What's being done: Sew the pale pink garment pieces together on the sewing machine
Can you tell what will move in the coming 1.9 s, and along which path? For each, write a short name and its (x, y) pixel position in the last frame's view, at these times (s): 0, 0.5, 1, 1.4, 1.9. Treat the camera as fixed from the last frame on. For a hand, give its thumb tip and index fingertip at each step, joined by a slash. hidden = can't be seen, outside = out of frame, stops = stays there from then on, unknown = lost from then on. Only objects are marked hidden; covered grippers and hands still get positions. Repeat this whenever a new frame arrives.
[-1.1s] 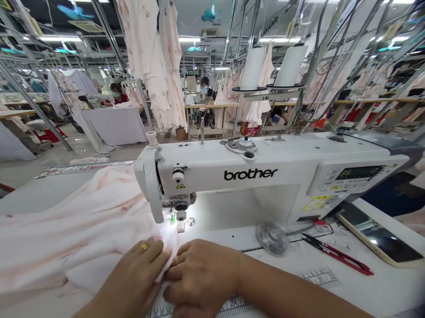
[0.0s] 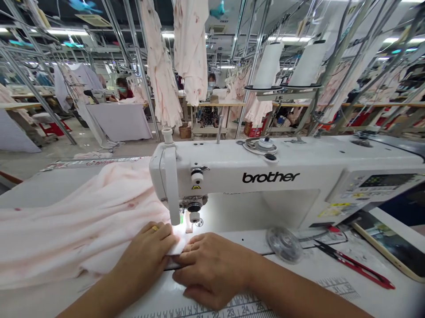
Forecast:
left hand: (162, 246)/(173, 252) (167, 245)/(176, 251) (173, 247)/(175, 257) (176, 244)/(182, 252) (175, 252)/(185, 250)
right hand: (188, 295)/(188, 284) (190, 262)/(181, 262) (189, 259)/(189, 260) (191, 261)/(195, 262) (189, 257)/(188, 253)

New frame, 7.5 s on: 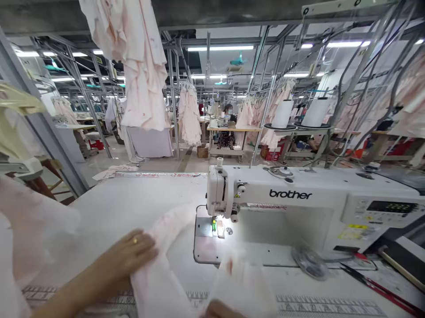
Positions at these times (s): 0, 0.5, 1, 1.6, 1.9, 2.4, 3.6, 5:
narrow ruffled pale pink fabric piece: (166, 274) (160, 270) (188, 266) (180, 242) (181, 247) (178, 238) (177, 230) (174, 230)
left hand: (139, 257)/(158, 245) (176, 220)/(178, 216) (196, 251)/(195, 240) (198, 246)/(206, 235) (197, 252)/(204, 236) (202, 234)/(205, 237) (202, 231)/(214, 229) (210, 231)/(213, 235)

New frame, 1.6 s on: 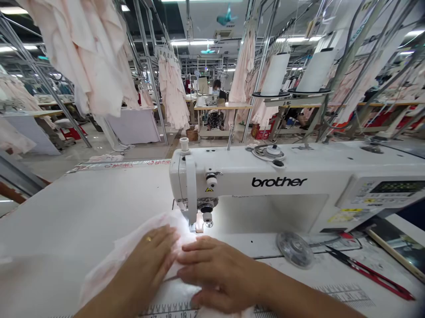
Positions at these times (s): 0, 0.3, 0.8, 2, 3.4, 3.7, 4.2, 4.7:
narrow ruffled pale pink fabric piece: (139, 252) (142, 256) (140, 244) (141, 234) (137, 235) (134, 233) (135, 232) (142, 227)
left hand: (168, 249)/(178, 233) (167, 256)/(178, 234) (174, 233)/(179, 236) (176, 228)/(191, 223) (183, 228)/(187, 233) (180, 226)/(187, 227) (182, 235)/(182, 244) (177, 240)/(195, 236)
right hand: (191, 309)/(178, 280) (190, 312)/(184, 290) (191, 291)/(190, 262) (198, 257)/(195, 236) (191, 237)/(194, 227) (196, 226)/(195, 228) (195, 243)/(197, 244) (204, 244)/(194, 235)

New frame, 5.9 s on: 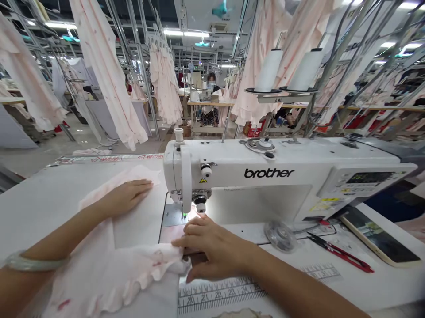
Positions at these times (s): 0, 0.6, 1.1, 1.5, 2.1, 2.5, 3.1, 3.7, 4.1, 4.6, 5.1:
narrow ruffled pale pink fabric piece: (106, 252) (105, 236) (111, 227) (105, 229) (115, 221) (119, 217) (118, 217) (118, 219) (116, 221) (127, 237) (138, 249)
left hand: (150, 194)/(157, 191) (174, 232)/(176, 231) (171, 235)/(182, 233) (168, 240)/(186, 225) (172, 225)/(186, 218) (171, 224)/(185, 218) (169, 228)/(187, 227) (171, 226)/(188, 221) (167, 218)/(186, 214) unknown
right hand: (187, 290)/(175, 247) (188, 274)/(185, 261) (189, 268)/(186, 256) (182, 260)/(185, 235) (185, 250)/(190, 235) (187, 256)/(189, 237) (187, 248)/(191, 231) (188, 246)/(188, 224) (190, 237)/(192, 224) (187, 244)/(187, 230) (182, 284)/(175, 257)

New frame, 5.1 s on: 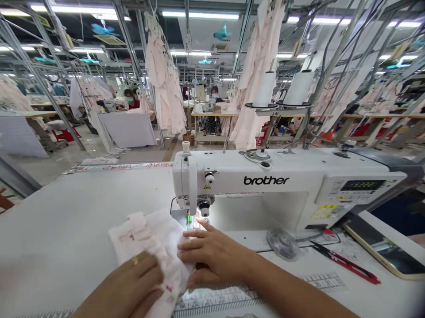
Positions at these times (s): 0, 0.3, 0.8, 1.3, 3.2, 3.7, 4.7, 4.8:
narrow ruffled pale pink fabric piece: (149, 247) (135, 258) (134, 260) (127, 282) outside hidden hidden hidden
large pale pink garment: hidden hidden hidden hidden outside hidden (73, 284) (77, 281)
right hand: (187, 287)/(180, 261) (190, 268)/(190, 246) (190, 259)/(191, 240) (196, 253)/(182, 236) unknown

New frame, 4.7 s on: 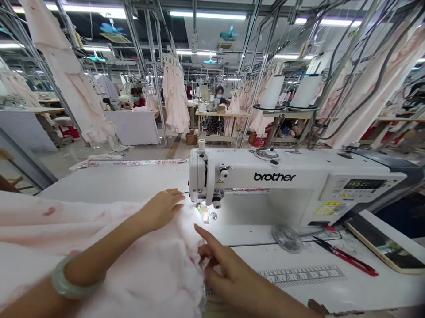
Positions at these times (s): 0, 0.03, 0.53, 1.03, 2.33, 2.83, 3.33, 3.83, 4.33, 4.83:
large pale pink garment: (113, 256) (115, 254) (144, 236) (150, 232) (137, 226) (139, 225) (146, 225) (151, 223) (153, 225) (160, 225)
left hand: (180, 205)/(185, 205) (184, 204)/(191, 206) (179, 216)/(174, 216) (193, 210)/(191, 212) (189, 225)/(191, 227) (190, 219)/(191, 223) (190, 211)/(190, 216) (188, 231)/(193, 214) (166, 228)/(170, 227) (185, 260)/(203, 240)
right hand: (204, 272)/(194, 231) (206, 265)/(192, 230) (195, 255)/(191, 249) (200, 236)/(199, 235) (200, 240)/(195, 237) (202, 238)/(199, 235) (206, 226)/(204, 226) (206, 228)/(207, 222) (192, 298)/(185, 290) (200, 282)/(207, 284)

